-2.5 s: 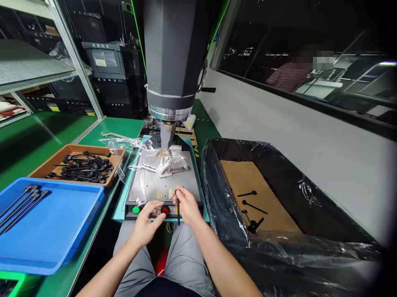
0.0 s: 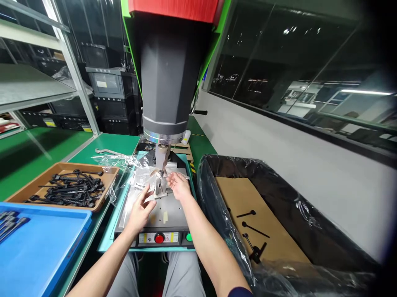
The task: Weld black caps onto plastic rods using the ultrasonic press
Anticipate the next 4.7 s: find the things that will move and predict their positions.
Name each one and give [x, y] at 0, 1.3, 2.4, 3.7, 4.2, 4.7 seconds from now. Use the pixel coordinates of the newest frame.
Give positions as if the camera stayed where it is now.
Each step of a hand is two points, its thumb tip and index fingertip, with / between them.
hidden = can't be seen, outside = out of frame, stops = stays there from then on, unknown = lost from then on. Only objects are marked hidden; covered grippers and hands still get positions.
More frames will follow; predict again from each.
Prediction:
clear plastic film: [149, 177] [147, 177] [147, 177] [146, 177] [145, 182] [139, 175]
left hand: [155, 199]/[150, 184] [115, 245]/[103, 236] [124, 239]/[118, 228] [131, 198]/[132, 194] [125, 196]/[127, 193] [125, 189]/[127, 184]
right hand: [173, 171]/[172, 173] [192, 235]/[202, 224] [191, 238]/[201, 225] [170, 172]/[169, 178] [171, 183]/[171, 180] [168, 177]/[168, 174]

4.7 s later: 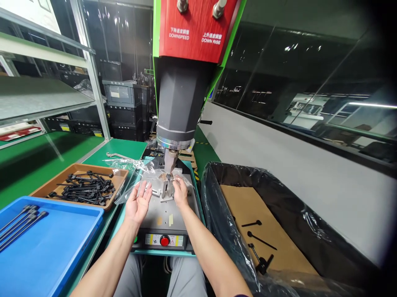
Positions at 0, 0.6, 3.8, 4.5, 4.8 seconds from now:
round black cap: hidden hidden hidden [98, 245] [149, 232]
clear plastic film: [149, 177] [146, 174] [157, 184] stops
right hand: [176, 181]/[175, 178] [167, 177]/[167, 173] unknown

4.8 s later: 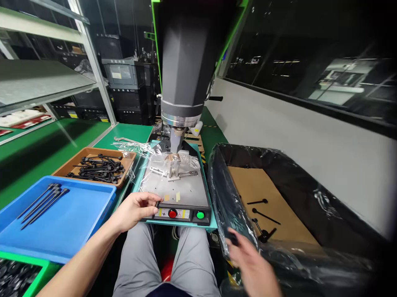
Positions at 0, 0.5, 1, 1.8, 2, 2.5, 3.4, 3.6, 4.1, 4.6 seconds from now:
black plastic rod: [233, 239] [172, 225] [170, 229] [186, 211] [186, 211] [181, 206] [177, 199] [177, 198] [180, 184] [175, 179]
round black cap: [158, 204] [165, 219] [167, 223] [184, 201] [186, 199] [185, 194] [180, 183] [180, 183] [181, 172] [175, 167]
left hand: [159, 211]/[160, 202] [166, 227]/[168, 218] [170, 232]/[171, 219] [174, 212]/[174, 196] [181, 213]/[180, 200] [180, 217]/[184, 217] [177, 214]/[179, 219] [178, 215]/[180, 217] [166, 179]/[169, 178] [162, 167]/[165, 163]
right hand: [220, 241]/[216, 227] [170, 226]/[165, 226] [167, 229]/[166, 227] [185, 206]/[182, 197] [185, 204]/[187, 195] [184, 198]/[182, 187] [182, 186]/[179, 181] [180, 186]/[179, 179] [180, 175]/[180, 169] [174, 169]/[173, 164]

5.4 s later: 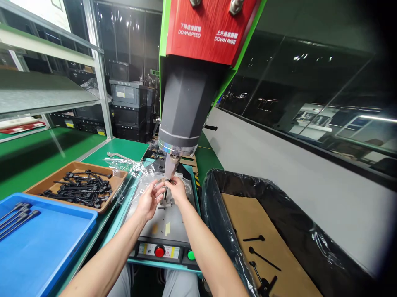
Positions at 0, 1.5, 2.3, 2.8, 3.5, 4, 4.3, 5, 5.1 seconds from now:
left hand: [154, 184]/[157, 180] [159, 193]/[161, 189] [128, 249]/[126, 241] [124, 243]/[119, 232] [125, 244]/[119, 231] [132, 242]/[130, 232] [168, 228]/[169, 221] [155, 190]/[158, 188] [156, 187]/[159, 185]
right hand: [166, 181]/[167, 178] [180, 181]/[181, 184] [196, 224]/[199, 218] [194, 254]/[204, 241] [193, 254]/[205, 241] [195, 251]/[203, 241] [193, 229]/[195, 223] [170, 188]/[172, 180] [168, 185]/[170, 178]

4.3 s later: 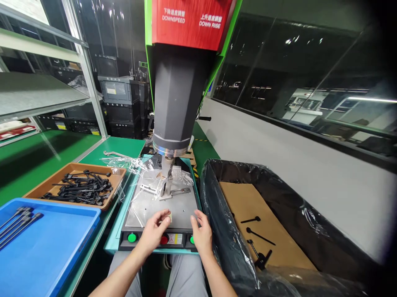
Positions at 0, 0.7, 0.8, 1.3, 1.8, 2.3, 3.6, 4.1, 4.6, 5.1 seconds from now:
black plastic rod: [164, 186] [168, 184] [167, 183] [168, 192] [167, 217] [105, 217] hidden hidden hidden hidden
round black cap: hidden [169, 177] [170, 176] [171, 190] [172, 200] [119, 195] hidden hidden hidden hidden
black plastic rod: hidden hidden hidden hidden hidden hidden hidden hidden [254, 217] [177, 236]
round black cap: hidden hidden hidden hidden hidden hidden hidden hidden outside [145, 239]
left hand: [170, 218]/[170, 211] [155, 183]/[158, 182] [155, 181]/[158, 179] [155, 185]/[158, 184] [164, 228]/[167, 228] [99, 241]/[103, 240] unknown
right hand: [194, 217]/[195, 211] [169, 181]/[171, 173] [167, 178]/[169, 171] [171, 194]/[170, 187] [171, 207]/[172, 197] [144, 227]/[147, 212] unknown

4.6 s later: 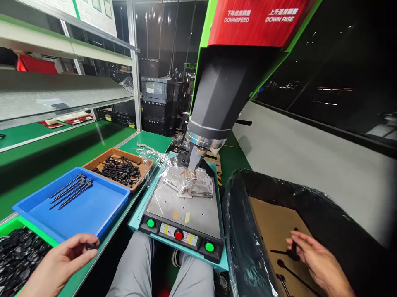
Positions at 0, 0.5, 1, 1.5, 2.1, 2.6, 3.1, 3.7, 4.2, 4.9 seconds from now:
black plastic rod: [294, 246] [195, 234] [186, 240] [182, 242] [184, 227] [183, 228] [196, 196] [192, 184] [190, 182] [191, 181]
round black cap: [92, 246] [166, 225] [171, 228] [178, 232] [184, 215] [190, 215] [198, 190] [194, 176] [192, 173] [193, 173]
left hand: [106, 246]/[105, 241] [168, 230]/[169, 220] [173, 234]/[174, 225] [178, 239]/[179, 226] [187, 227]/[185, 225] [191, 223]/[190, 224] [195, 199]/[182, 181] [194, 197]/[187, 177] [192, 198]/[187, 179] [191, 208]/[187, 189]
right hand: [288, 230]/[291, 232] [198, 240]/[195, 241] [187, 243]/[183, 244] [179, 246]/[179, 251] [182, 235]/[182, 238] [190, 217]/[188, 209] [197, 190]/[198, 185] [194, 178]/[193, 172] [192, 173]/[190, 171] [198, 190]/[198, 182]

